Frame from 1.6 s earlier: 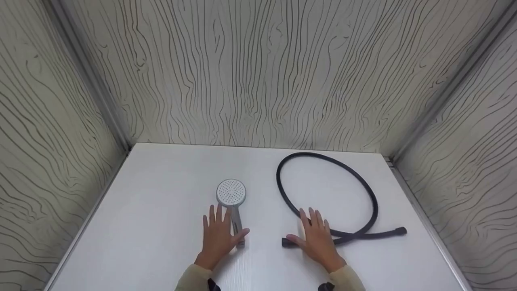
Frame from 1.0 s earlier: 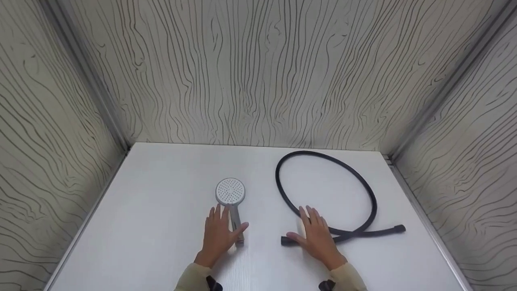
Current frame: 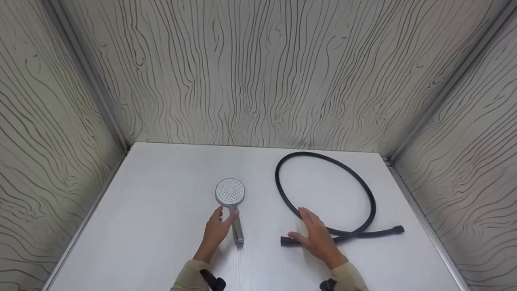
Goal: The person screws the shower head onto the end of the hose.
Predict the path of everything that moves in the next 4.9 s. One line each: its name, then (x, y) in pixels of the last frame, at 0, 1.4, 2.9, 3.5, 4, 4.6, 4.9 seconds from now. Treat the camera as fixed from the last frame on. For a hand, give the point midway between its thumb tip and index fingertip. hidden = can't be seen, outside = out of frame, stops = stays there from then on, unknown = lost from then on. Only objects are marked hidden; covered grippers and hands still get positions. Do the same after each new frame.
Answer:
left hand: (236, 215) (234, 224) (239, 226) (241, 226) (241, 228) stops
right hand: (300, 227) (295, 237) (292, 246) (293, 248) stops

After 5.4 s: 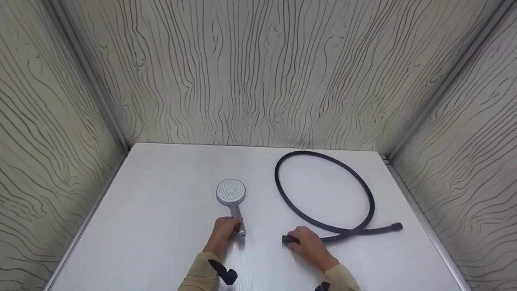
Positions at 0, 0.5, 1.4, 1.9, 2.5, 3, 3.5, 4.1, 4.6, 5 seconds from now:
left hand: (248, 226) (249, 225) (249, 223) (249, 222) (251, 221) (251, 220) (251, 220) (253, 218) stops
right hand: (293, 247) (294, 245) (295, 238) (296, 235) (296, 234) (296, 232) (296, 231) (294, 232) (292, 233) (290, 234)

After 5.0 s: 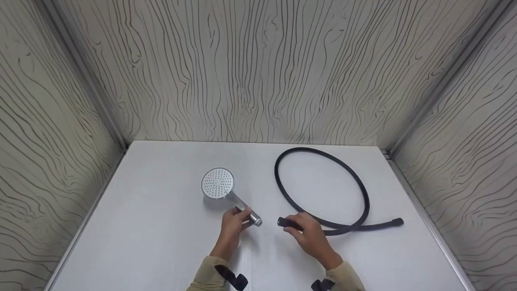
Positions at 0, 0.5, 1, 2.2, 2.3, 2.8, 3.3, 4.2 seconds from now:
right hand: (290, 231) (287, 232) (284, 232) (278, 233) stops

